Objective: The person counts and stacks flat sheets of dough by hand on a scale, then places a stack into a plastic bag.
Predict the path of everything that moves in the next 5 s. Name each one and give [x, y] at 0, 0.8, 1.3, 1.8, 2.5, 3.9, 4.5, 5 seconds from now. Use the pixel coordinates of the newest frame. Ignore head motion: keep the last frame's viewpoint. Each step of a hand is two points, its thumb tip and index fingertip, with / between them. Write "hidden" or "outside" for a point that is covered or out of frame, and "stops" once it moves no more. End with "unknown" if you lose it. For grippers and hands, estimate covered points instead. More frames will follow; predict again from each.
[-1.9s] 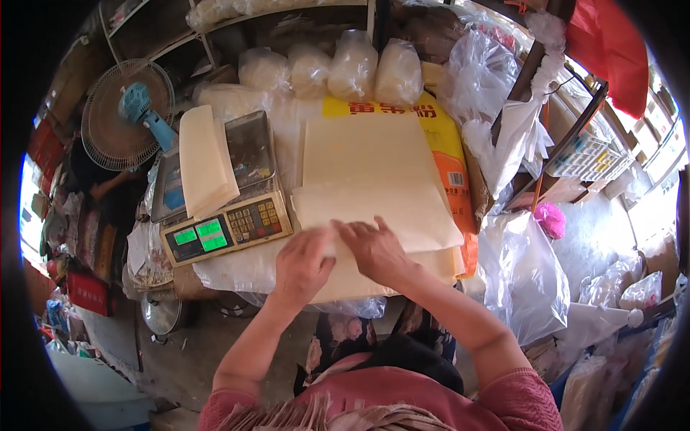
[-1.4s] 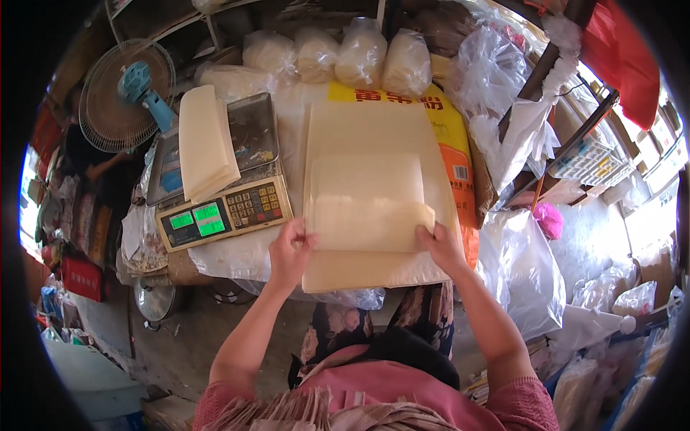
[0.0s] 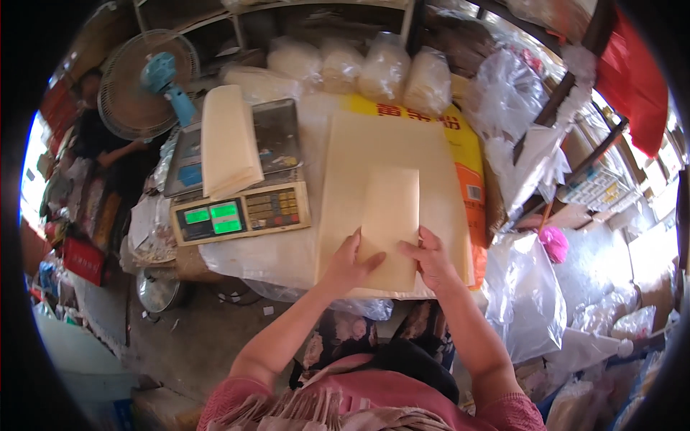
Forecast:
pale yellow dough sheet: [389, 228] [242, 135] [235, 138] [229, 133] stops
pale yellow dough sheet: [390, 153] [390, 153] [390, 153] [386, 204] [387, 204] [388, 205] [427, 122] [393, 206]
left hand: [383, 254]/[371, 229] [224, 141]/[221, 113] [234, 162]/[247, 131] [277, 232]/[273, 196] [294, 245]/[278, 196] [306, 270]/[318, 266] [369, 279]/[371, 256] [338, 276]/[341, 265]
right hand: [403, 242]/[406, 223] [397, 263]/[392, 251] [352, 293]/[353, 292] [376, 247]/[371, 242] [360, 294]/[356, 286] [361, 288]/[360, 286] [473, 164]/[462, 139] [427, 296]/[416, 281]

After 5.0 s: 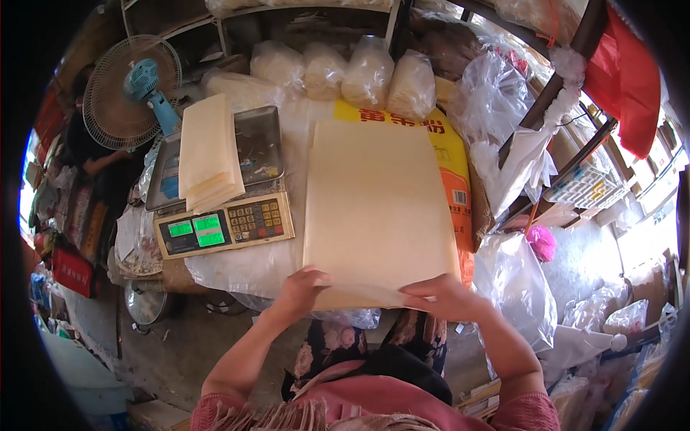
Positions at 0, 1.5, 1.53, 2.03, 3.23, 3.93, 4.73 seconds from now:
pale yellow dough sheet: [377, 213] [365, 235] [370, 236] [372, 227] [260, 133] [214, 141] [207, 134]
pale yellow dough sheet: hidden hidden hidden hidden [378, 212] [378, 212] [402, 124]
left hand: [324, 285]/[327, 274] [319, 248]/[304, 218] [321, 256]/[312, 229] [343, 264]/[343, 232] [258, 175]/[230, 138] [214, 169]/[209, 141] [354, 280]/[358, 256]
right hand: [415, 303]/[404, 288] [419, 272]/[404, 258] [421, 278]/[407, 264] [403, 259]/[415, 219] [385, 281]/[386, 256] [339, 298]/[339, 293] [451, 166]/[439, 144]

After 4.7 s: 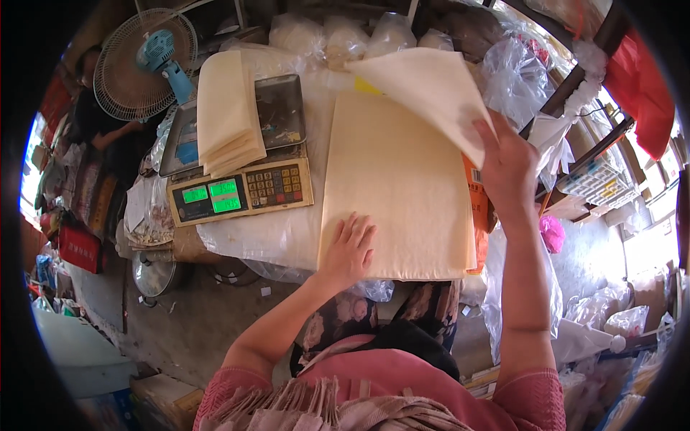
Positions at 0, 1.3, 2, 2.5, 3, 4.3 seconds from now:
pale yellow dough sheet: [431, 95] [398, 170] [398, 216] [392, 203] [400, 201] [236, 105]
left hand: [371, 251]/[376, 227] [363, 226]/[362, 198] [336, 236]/[335, 210] [355, 236]/[358, 209] [370, 193]/[361, 169] [216, 114]/[214, 90]
right hand: [479, 139]/[469, 117] [431, 215]/[440, 190] [437, 264]/[432, 249] [431, 241]/[442, 206] [446, 203]/[457, 196] [399, 244]/[397, 227]

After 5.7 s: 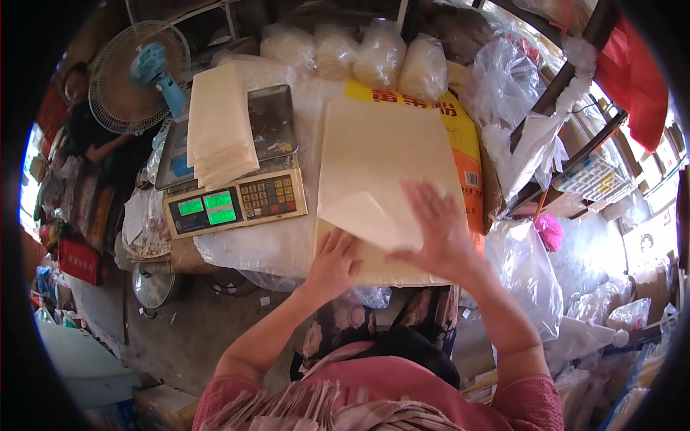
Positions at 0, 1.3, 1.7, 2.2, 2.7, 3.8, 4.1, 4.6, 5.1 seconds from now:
pale yellow dough sheet: [386, 185] [399, 200] [394, 198] [386, 185] [403, 195] [391, 218] [391, 206] [352, 158] [222, 122]
left hand: [360, 261]/[361, 239] [353, 226]/[341, 200] [336, 255]/[335, 240] [366, 266]/[358, 233] [346, 245]/[348, 220] [347, 228]/[342, 209] [370, 208]/[361, 183] [324, 200]/[298, 156] [209, 137]/[202, 118]
right hand: [397, 248]/[407, 187] [449, 261]/[431, 252] [440, 233]/[442, 227] [405, 197]/[402, 178] [391, 240]/[378, 213] [430, 247]/[432, 229] [428, 205]/[440, 187] [390, 262]/[395, 234] [388, 265]/[384, 249]

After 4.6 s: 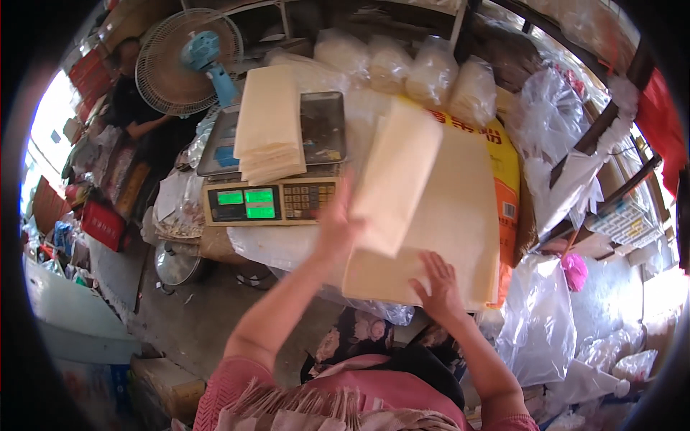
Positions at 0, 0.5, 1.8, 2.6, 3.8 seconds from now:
pale yellow dough sheet: [395, 176] [267, 121] [260, 107] stops
pale yellow dough sheet: [447, 210] [447, 210] [428, 183] [447, 99] [421, 198]
left hand: [362, 213]/[342, 166] [253, 134]/[247, 114] [403, 267]/[390, 231] [420, 226]/[410, 196] [390, 267]/[386, 236]
right hand: [416, 281]/[425, 254] [414, 283]/[413, 268] [468, 198]/[467, 160] [505, 123]/[492, 108] [452, 200]/[452, 189]

